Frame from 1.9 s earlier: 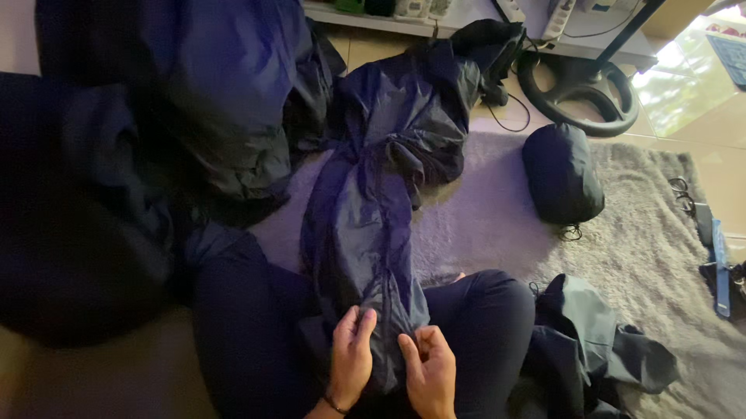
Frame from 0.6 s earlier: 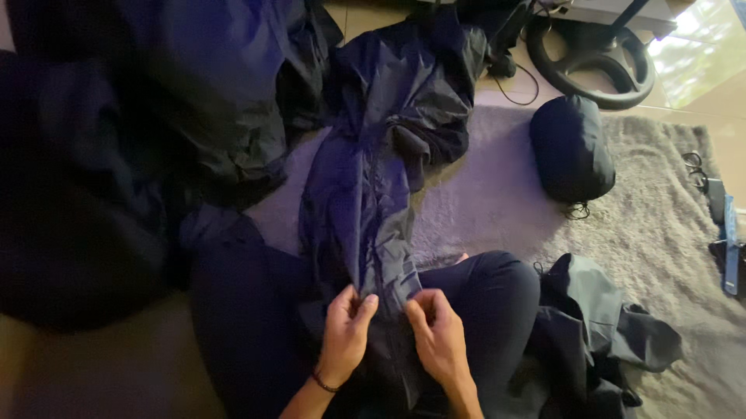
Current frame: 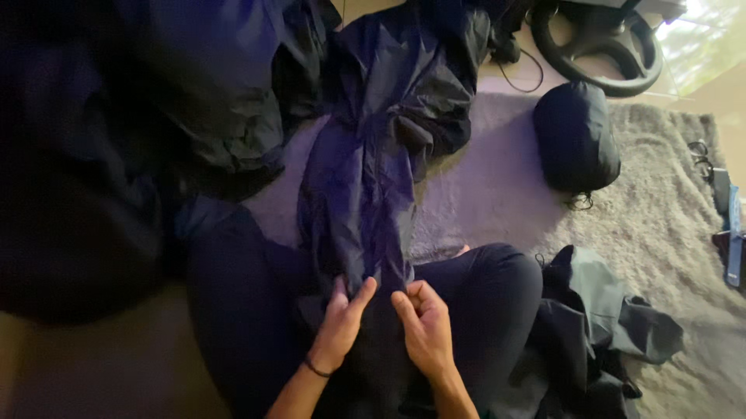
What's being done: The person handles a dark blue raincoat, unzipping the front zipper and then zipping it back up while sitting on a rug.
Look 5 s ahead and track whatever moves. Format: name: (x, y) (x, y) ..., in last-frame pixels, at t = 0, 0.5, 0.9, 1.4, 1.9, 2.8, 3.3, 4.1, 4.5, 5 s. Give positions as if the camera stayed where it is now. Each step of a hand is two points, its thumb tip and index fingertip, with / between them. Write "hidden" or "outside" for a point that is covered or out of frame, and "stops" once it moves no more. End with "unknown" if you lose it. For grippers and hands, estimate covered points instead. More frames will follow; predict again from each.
left hand: (369, 280)/(365, 272) (370, 277)/(373, 286) (374, 282)/(375, 290) (353, 272)/(345, 286) (355, 301)/(361, 293) (352, 304)/(348, 333) (390, 342)/(384, 337) (365, 324)/(364, 337) (354, 299)/(350, 302) (355, 300)/(339, 324)
right hand: (396, 293)/(407, 307) (397, 273)/(403, 295) (383, 286)/(397, 307) (415, 277)/(424, 290) (403, 311)/(415, 331) (425, 302)/(411, 303) (396, 327)/(409, 340) (406, 333)/(420, 305) (365, 413)/(369, 391) (381, 303)/(396, 305)

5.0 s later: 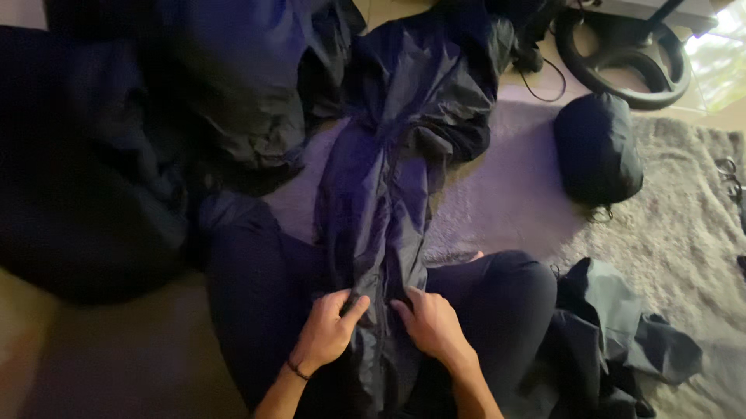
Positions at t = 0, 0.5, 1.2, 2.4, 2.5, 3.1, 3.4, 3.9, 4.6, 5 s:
dark blue raincoat: (392, 177) (388, 179) (381, 169) (392, 155) (389, 160) stops
left hand: (368, 297)/(352, 320) (367, 259)/(353, 264) (334, 251)/(330, 244) (375, 225)/(381, 226) (375, 229)/(379, 224) (367, 220)/(365, 209) (362, 211)/(340, 206) (348, 205)/(348, 207) (344, 202)/(339, 211) (361, 236)/(364, 226)
right hand: (393, 303)/(408, 306) (383, 317)/(415, 321) (403, 256)/(417, 259) (410, 231)/(427, 250) (401, 238)/(414, 254) (407, 244)/(431, 256) (424, 225)/(430, 231) (424, 231)/(432, 227) (412, 262)/(425, 234) (440, 248)/(438, 224)

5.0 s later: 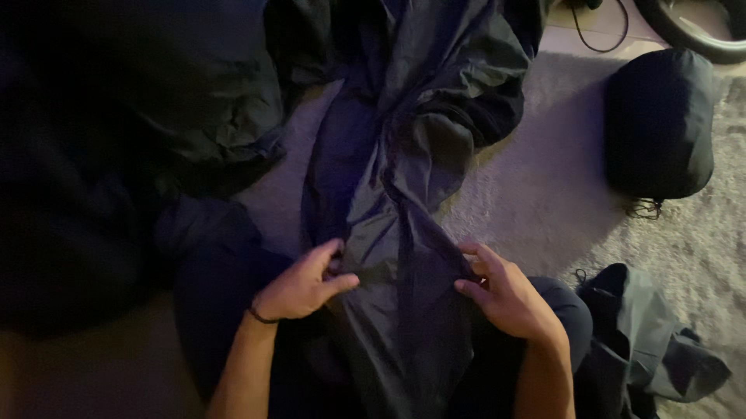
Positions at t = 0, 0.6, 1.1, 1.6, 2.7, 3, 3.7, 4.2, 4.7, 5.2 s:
dark blue raincoat: (396, 172) (399, 176) (399, 178) (398, 178) (397, 182) (397, 187) stops
left hand: (359, 278)/(363, 254) (341, 243)/(340, 235) (344, 232)/(339, 232) (361, 283)/(333, 237) (344, 246)/(331, 214) (325, 287)/(342, 268) (370, 249)/(359, 236) (371, 266)/(380, 244) (354, 242)/(358, 217) (341, 224)/(339, 208)
right hand: (457, 285)/(456, 251) (460, 263)/(459, 232) (466, 252)/(471, 239) (445, 294)/(471, 290) (434, 285)/(440, 288) (437, 342)/(462, 331) (418, 323)/(421, 327) (413, 252)/(392, 247) (461, 250)/(454, 244) (465, 233)/(460, 249)

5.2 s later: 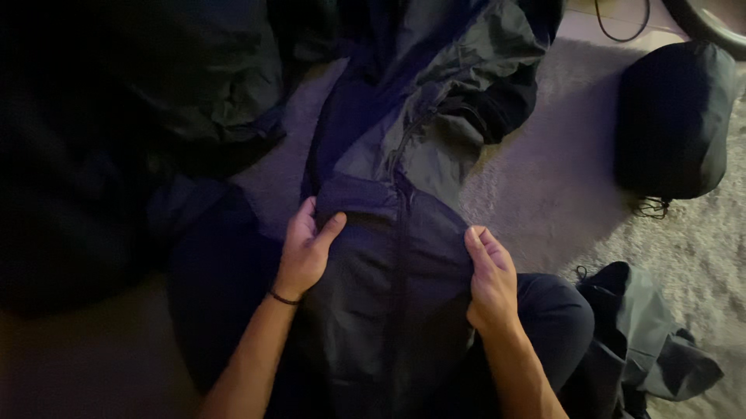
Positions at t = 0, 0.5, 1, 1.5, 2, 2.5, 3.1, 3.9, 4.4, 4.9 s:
left hand: (342, 214)/(340, 197) (336, 216)/(325, 214) (336, 208)/(328, 209) (321, 202)/(313, 205) (325, 231)/(328, 195) (355, 266)/(379, 253) (371, 255)/(383, 241) (348, 211)/(350, 221) (355, 217)/(354, 227) (339, 210)/(339, 220)
right hand: (471, 229)/(465, 245) (469, 230)/(464, 240) (461, 235)/(464, 240) (440, 259)/(456, 273) (393, 338)/(428, 323) (428, 263)/(440, 261) (404, 256)/(393, 240) (443, 242)/(456, 232) (433, 251)/(445, 248) (455, 239)/(460, 240)

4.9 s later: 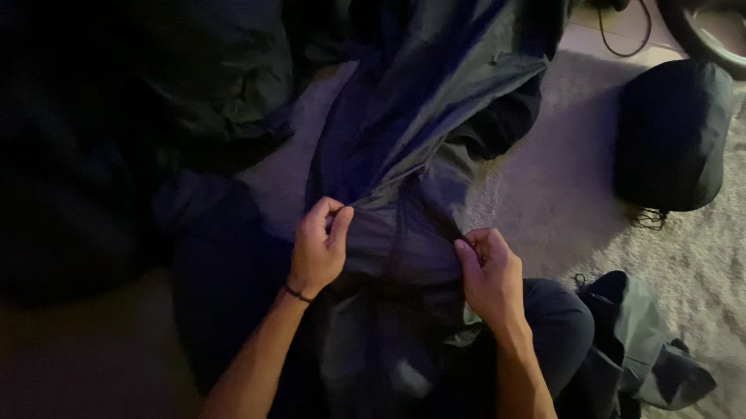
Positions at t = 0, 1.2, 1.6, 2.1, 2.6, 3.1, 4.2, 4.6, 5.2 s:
dark blue raincoat: (402, 186) (409, 182) (409, 178) (410, 178) stops
left hand: (349, 209)/(348, 220) (393, 201)/(369, 203) (390, 196)/(381, 176) (375, 181)/(381, 181) (350, 169)/(341, 162) (345, 161)/(344, 180) (355, 167)/(352, 185) stops
right hand: (461, 242)/(466, 243) (467, 243)/(466, 242) (451, 249)/(471, 213) (481, 214)/(475, 215) (477, 212)/(462, 216) (484, 212)/(477, 219) (483, 211)/(488, 214) stops

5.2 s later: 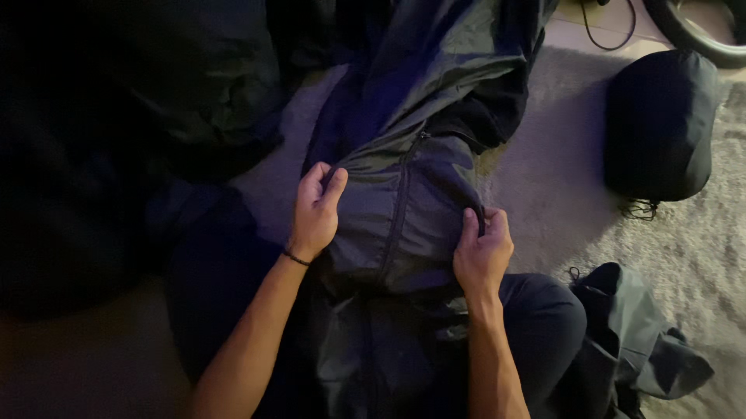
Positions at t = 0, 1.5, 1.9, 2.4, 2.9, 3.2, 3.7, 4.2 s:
left hand: (342, 170)/(339, 189) (329, 205)/(314, 211) (347, 231)/(335, 191) (360, 180)/(359, 193) (337, 173)/(337, 166) (324, 165)/(331, 171) (307, 197)/(291, 193) (381, 245)/(359, 250)
right hand: (472, 212)/(476, 213) (447, 251)/(456, 260) (411, 299)/(419, 305) (415, 235)/(430, 257) (436, 225)/(435, 238) (450, 233)/(464, 256) (380, 294)/(410, 305) (385, 287)/(404, 284)

